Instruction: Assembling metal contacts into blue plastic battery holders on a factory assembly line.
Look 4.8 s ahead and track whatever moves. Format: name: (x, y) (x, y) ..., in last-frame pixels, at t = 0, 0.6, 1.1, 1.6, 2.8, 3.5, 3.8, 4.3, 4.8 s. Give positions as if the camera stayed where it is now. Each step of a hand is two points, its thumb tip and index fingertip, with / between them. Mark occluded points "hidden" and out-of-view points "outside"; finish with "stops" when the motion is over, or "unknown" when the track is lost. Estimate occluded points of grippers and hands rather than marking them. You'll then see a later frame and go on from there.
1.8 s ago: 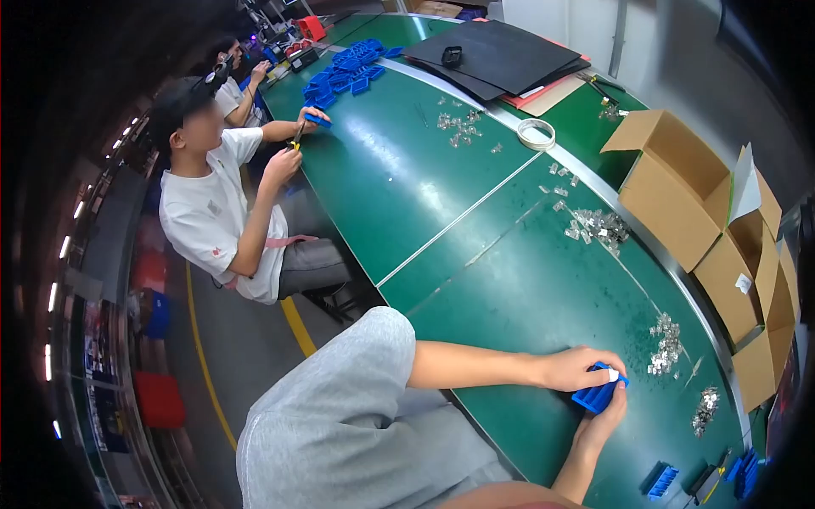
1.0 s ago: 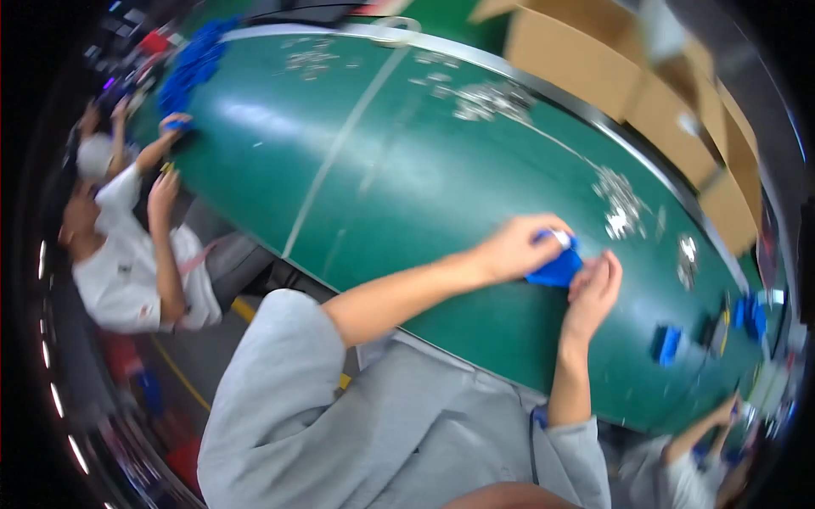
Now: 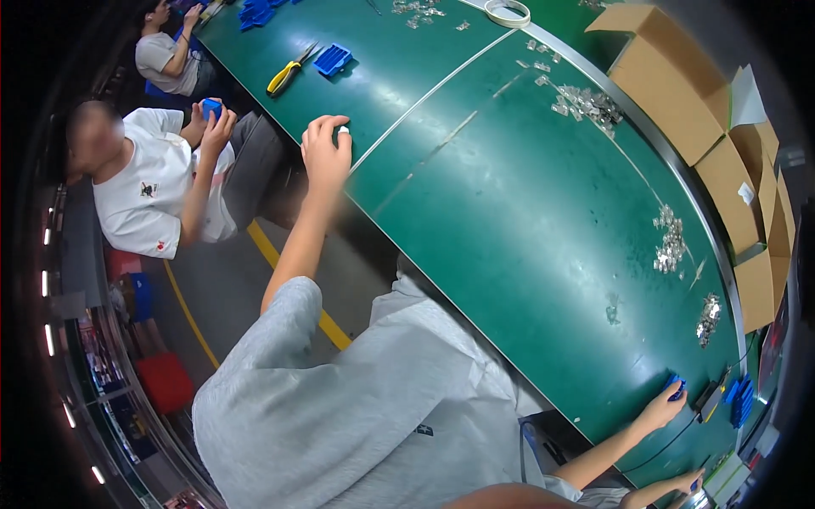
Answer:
blue plastic battery holder: (675, 387) (675, 397) (675, 401) (666, 376) (658, 406) stops
left hand: (345, 132)/(345, 121) (342, 129)/(347, 120) (351, 127)/(355, 122) (348, 127)/(349, 120) (372, 26)/(385, 23) (411, 38)/(428, 44) (413, 39)/(430, 44) stops
right hand: (680, 380)/(686, 390) (674, 390)/(684, 392) (676, 419)/(686, 403) (680, 389)/(687, 386) (681, 410)/(681, 398) (677, 411)/(674, 402) stops

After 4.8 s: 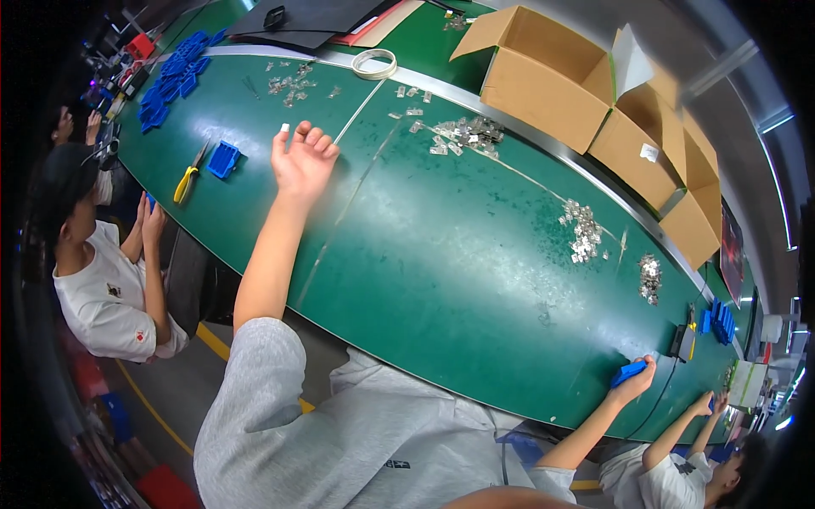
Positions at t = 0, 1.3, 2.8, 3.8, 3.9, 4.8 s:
blue plastic battery holder: (629, 372) (627, 372) (611, 368) stops
right hand: (654, 363)/(646, 357) (651, 361)/(644, 355) outside outside outside outside

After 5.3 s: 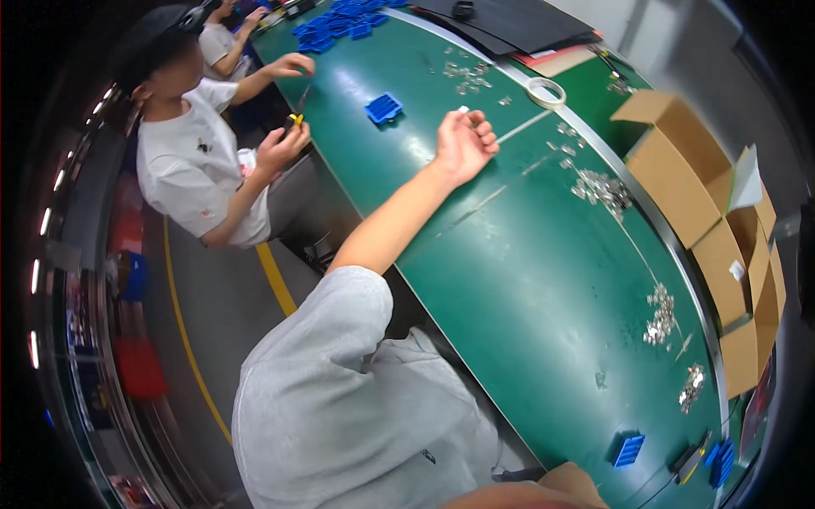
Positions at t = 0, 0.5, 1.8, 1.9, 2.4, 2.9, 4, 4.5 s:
blue plastic battery holder: (629, 450) (629, 450) (588, 356) (589, 356) (576, 345) (608, 330) (466, 186) (466, 186)
flat metal contact plate: hidden hidden (559, 161) (564, 166) (600, 259) (604, 243) (554, 273) (543, 287)
left hand: (467, 110)/(480, 119) (482, 116)/(497, 127) (554, 163)/(553, 156) (558, 163)/(556, 154) (595, 253)/(597, 250) (590, 240)/(597, 236) (548, 274)/(553, 267) (530, 295)/(537, 285)
right hand: outside (658, 438)/(671, 440) (584, 365)/(615, 354) (587, 367)/(614, 357) (596, 355)/(596, 363) (625, 344)/(618, 338) (699, 473)/(704, 476) (718, 451)/(716, 459)

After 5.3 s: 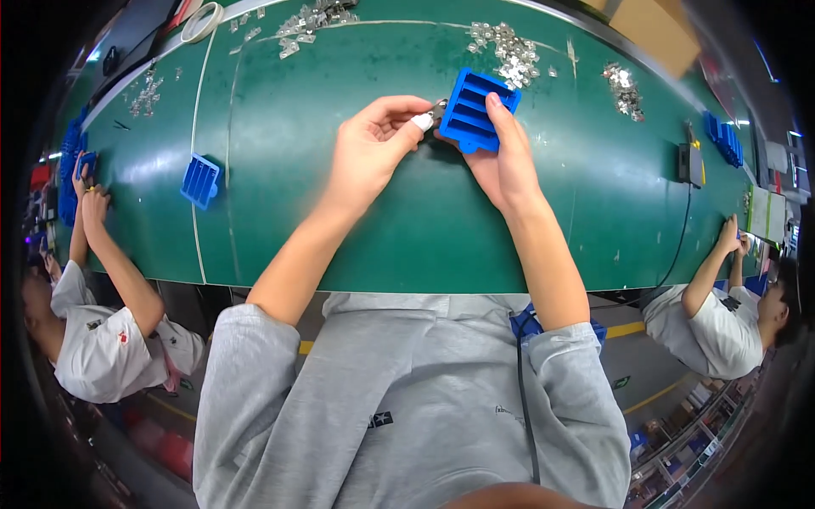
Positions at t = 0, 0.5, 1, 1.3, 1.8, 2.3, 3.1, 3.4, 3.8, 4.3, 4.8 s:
blue plastic battery holder: (479, 111) (475, 113) (483, 107) (469, 102) (448, 124) (446, 138) (446, 147) (454, 152) (444, 148) (553, 93) (516, 103)
flat metal contact plate: (439, 109) (436, 115) (408, 89) (398, 80) (415, 97) (431, 114) hidden hidden hidden hidden hidden
small metal spring contact: hidden hidden hidden hidden hidden hidden hidden hidden hidden (477, 44) (391, 275)
left hand: (420, 120)/(425, 104) (424, 122)/(428, 116) (393, 101)/(398, 94) (384, 94)/(389, 85) (398, 107)/(399, 93) (415, 118)/(418, 108) (436, 134)/(437, 121) (436, 136)/(441, 130) (431, 128)/(432, 122) (451, 59)/(466, 43) (378, 308)/(389, 279)
right hand: (496, 93)/(462, 90) (493, 97)/(463, 94) (500, 92)/(475, 99) (472, 112)/(464, 101) (463, 117)/(451, 120) (451, 125)/(442, 123) (446, 132)/(448, 123) (447, 132)/(452, 128) (441, 128)/(451, 123) (596, 96)/(565, 85) (533, 73)/(504, 67)

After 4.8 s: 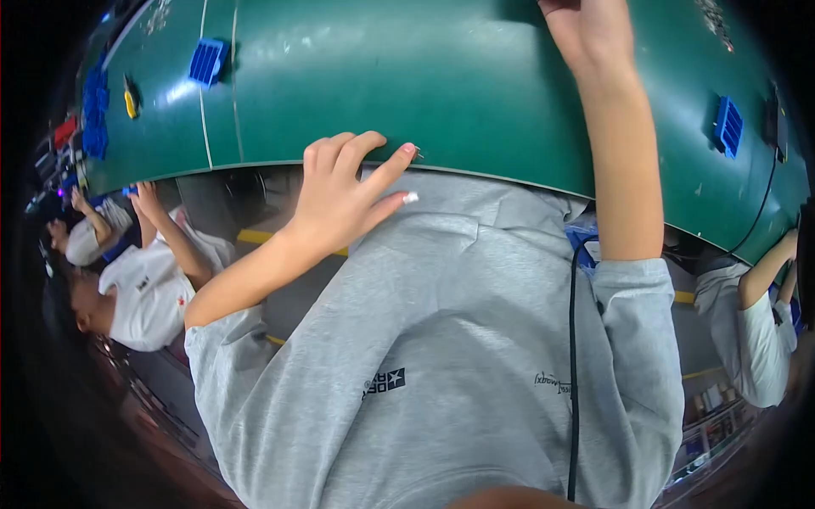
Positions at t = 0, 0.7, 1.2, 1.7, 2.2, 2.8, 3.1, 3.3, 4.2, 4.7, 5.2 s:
small metal spring contact: (418, 151) (454, 38) outside outside outside hidden hidden hidden hidden hidden hidden
left hand: (400, 192)/(414, 154) outside outside outside outside outside outside outside outside unknown
right hand: outside outside outside outside outside outside outside (471, 7)/outside outside outside outside

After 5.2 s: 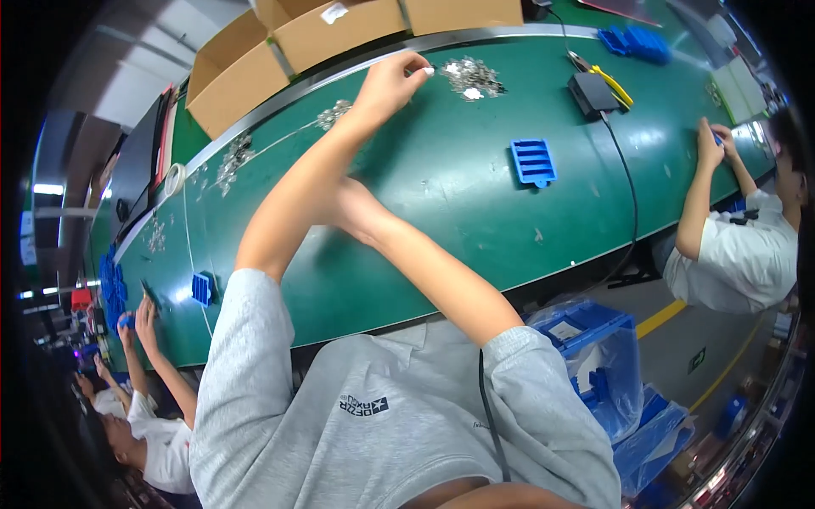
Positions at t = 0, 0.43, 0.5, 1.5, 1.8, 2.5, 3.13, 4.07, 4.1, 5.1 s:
blue plastic battery holder: (318, 185) (324, 177) (326, 178) (330, 184) (338, 182) (325, 186) (319, 193) (333, 188) (326, 190) (316, 201)
small metal spring contact: (434, 69) (288, 179) (296, 188) (307, 178) (305, 183) (302, 195) (279, 189) (303, 207) (304, 208) (284, 190)
left hand: (423, 73)/(420, 68) (283, 185)/(286, 177) (290, 194)/(294, 184) (303, 189)/(315, 184) (312, 195)/(317, 186) (295, 202)/(301, 194) (272, 196)/(272, 188) (289, 207)/(294, 206) (294, 209)/(298, 208) (281, 200)/(279, 191)
right hand: (317, 174)/(305, 182) (329, 159)/(305, 182) (329, 161)/(308, 182) (328, 171)/(328, 172) (334, 168)/(331, 169) (322, 173)/(319, 174) (326, 171)/(317, 183) (330, 172)/(326, 179) (324, 175)/(321, 181) (325, 178)/(317, 187)

